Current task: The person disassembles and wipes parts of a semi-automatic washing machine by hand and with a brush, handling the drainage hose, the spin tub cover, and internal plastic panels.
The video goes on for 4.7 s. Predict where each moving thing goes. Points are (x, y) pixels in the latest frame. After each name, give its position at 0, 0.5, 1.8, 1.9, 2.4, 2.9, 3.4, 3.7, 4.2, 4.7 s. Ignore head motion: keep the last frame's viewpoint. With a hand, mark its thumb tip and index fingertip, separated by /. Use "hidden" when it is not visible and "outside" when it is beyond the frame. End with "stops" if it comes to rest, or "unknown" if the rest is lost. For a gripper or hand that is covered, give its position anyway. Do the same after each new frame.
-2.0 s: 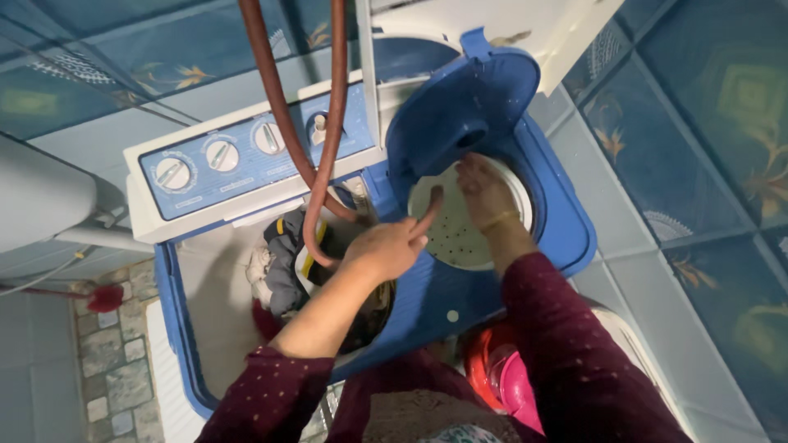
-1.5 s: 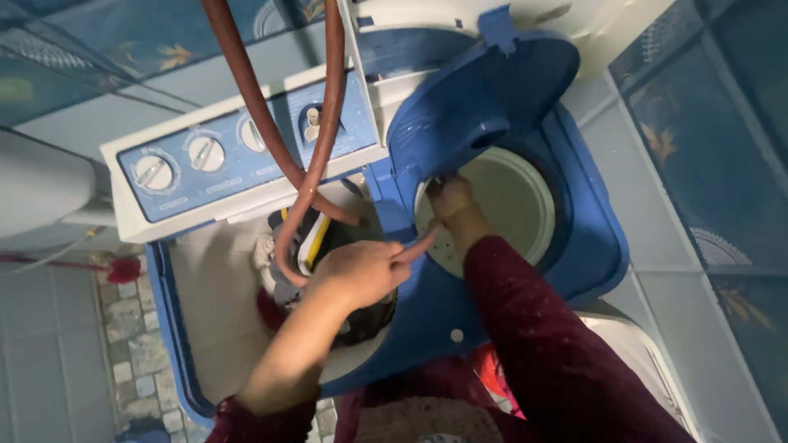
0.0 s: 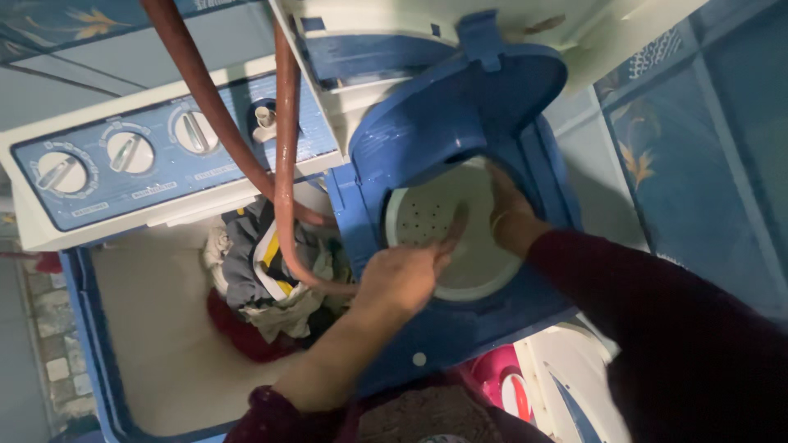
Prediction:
long reddish-brown rubber hose: (284, 191) (280, 194) (263, 192) (259, 193) (272, 181) (285, 178) (283, 179) (283, 172) (290, 168) (305, 176)
white perforated spin tub: (456, 229) (448, 230) (449, 228) (450, 224) (444, 226) (449, 235) (443, 226) (443, 226) (444, 216) (442, 218)
left hand: (446, 260)/(437, 255) (441, 272)/(433, 266) (404, 263)/(395, 247) (401, 265)/(390, 259) (451, 238)/(436, 235) (455, 226)/(445, 218) (453, 228)/(451, 194) (460, 233)/(449, 217) (420, 239)/(411, 219) (407, 255)/(397, 250)
right hand: (502, 228)/(494, 207) (488, 274)/(495, 266) (464, 162)/(469, 145) (481, 158)/(487, 147) (473, 162)/(463, 156) (482, 166)/(466, 162) (486, 172)/(466, 164) (484, 158)/(469, 158) (481, 160)/(473, 164) (468, 161)/(456, 171)

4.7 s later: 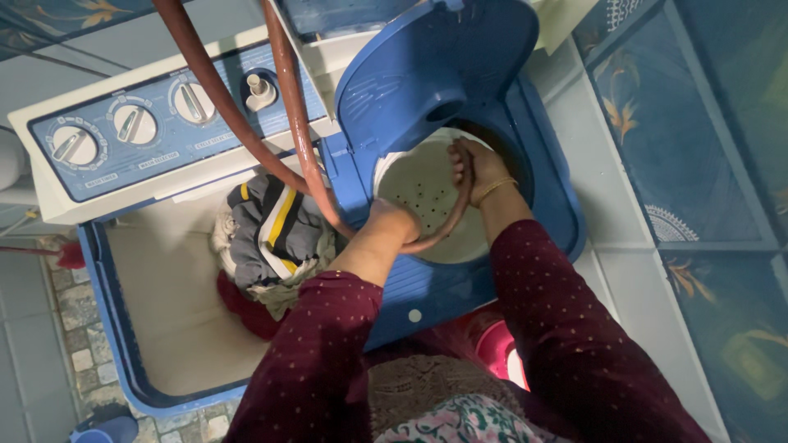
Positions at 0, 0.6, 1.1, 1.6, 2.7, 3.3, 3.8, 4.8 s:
long reddish-brown rubber hose: (308, 162) (307, 160) (312, 163) (313, 168) (267, 170) (256, 174) (275, 171) (298, 159)
white perforated spin tub: (443, 197) (442, 197) (445, 196) (444, 194) (448, 206) (434, 190) (440, 179) (444, 183)
left hand: (411, 235)/(401, 232) (410, 234)/(402, 231) (407, 233)/(401, 228) (410, 237)/(404, 225) (391, 263)/(402, 235) (406, 267)/(424, 261) (459, 244)/(476, 233) (500, 214)/(521, 215)
right hand: (464, 138)/(452, 148) (444, 140)/(434, 148) (396, 177)/(403, 191) (410, 170)/(416, 188) (393, 235)/(390, 234) (439, 258)/(442, 250) (448, 243)/(454, 235) (450, 250)/(455, 246)

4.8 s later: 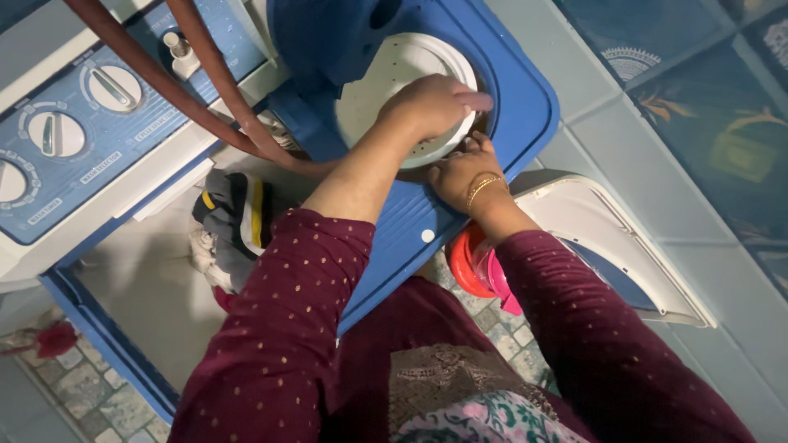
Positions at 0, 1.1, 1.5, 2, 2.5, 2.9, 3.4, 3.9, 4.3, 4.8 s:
long reddish-brown rubber hose: (249, 123) (221, 125) (198, 146) (214, 166) (164, 202) (121, 212) (172, 166) (245, 197) (224, 105) (194, 70)
white perforated spin tub: (404, 98) (393, 111) stops
left hand: (468, 107)/(488, 103) (420, 163)/(428, 153) (392, 226)/(410, 190) (402, 256)/(418, 220) (316, 301)/(335, 266) (252, 237)/(238, 196) (376, 219)/(369, 186) (218, 133)/(211, 127) (257, 149)/(255, 112) (138, 214)/(146, 185)
right hand: (433, 170)/(436, 168) (425, 164)/(440, 181) (379, 215)/(377, 197) (440, 187)/(446, 165) (380, 244)/(357, 196) (321, 188)/(306, 142) (385, 143)/(391, 115) (340, 140)/(336, 114) (197, 151)/(177, 125) (98, 231)/(66, 221)

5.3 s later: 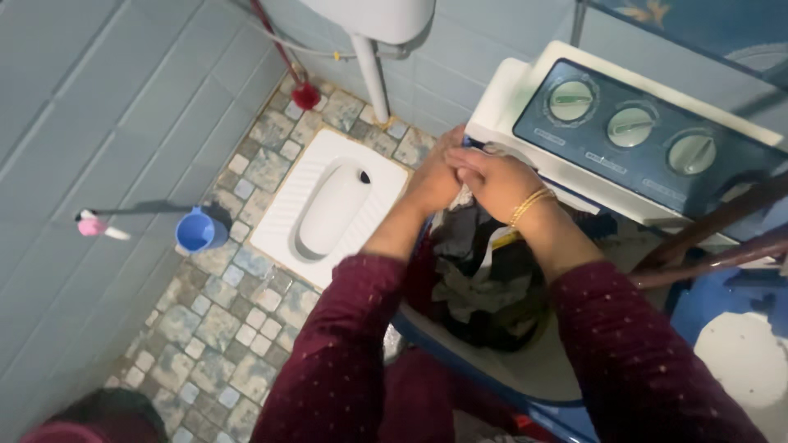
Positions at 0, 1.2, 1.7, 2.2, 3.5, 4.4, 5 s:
long reddish-brown rubber hose: (702, 265) (655, 287) (650, 310) (670, 320) (716, 327) (671, 304) (718, 317)
left hand: (467, 173)/(467, 136) (424, 291)/(379, 280) (455, 328)/(431, 298) (496, 369)/(507, 335) (650, 312)/(658, 262) outside outside
right hand: (462, 178)/(449, 160) (439, 334)/(426, 314) (492, 364)/(487, 342) (560, 414)/(549, 389) outside/(677, 420) outside outside

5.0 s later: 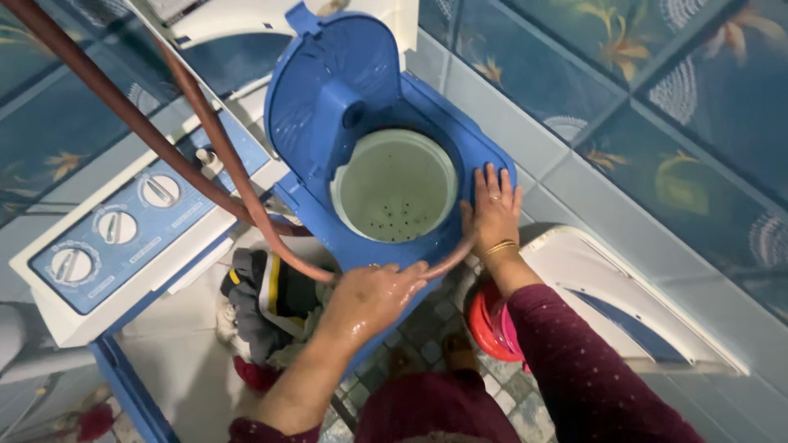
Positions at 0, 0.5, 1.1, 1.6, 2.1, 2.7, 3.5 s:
long reddish-brown rubber hose: (256, 209) (270, 199) (289, 194) (325, 191) (335, 174) (278, 196) (313, 228)
dark brown rubber hose: (135, 126) (135, 126) (135, 126) (156, 176) outside (127, 71) hidden
left hand: (421, 287)/(421, 264) (428, 208)/(423, 189) (448, 206)/(440, 199) (268, 238)/(264, 237) outside (428, 252)/(424, 231) (441, 282)/(440, 260)
right hand: (464, 207)/(478, 173) (432, 136)/(432, 95) (480, 178)/(496, 163) (487, 160)/(507, 142) (487, 156)/(502, 137) (491, 177)/(497, 171) (599, 291)/(614, 261)

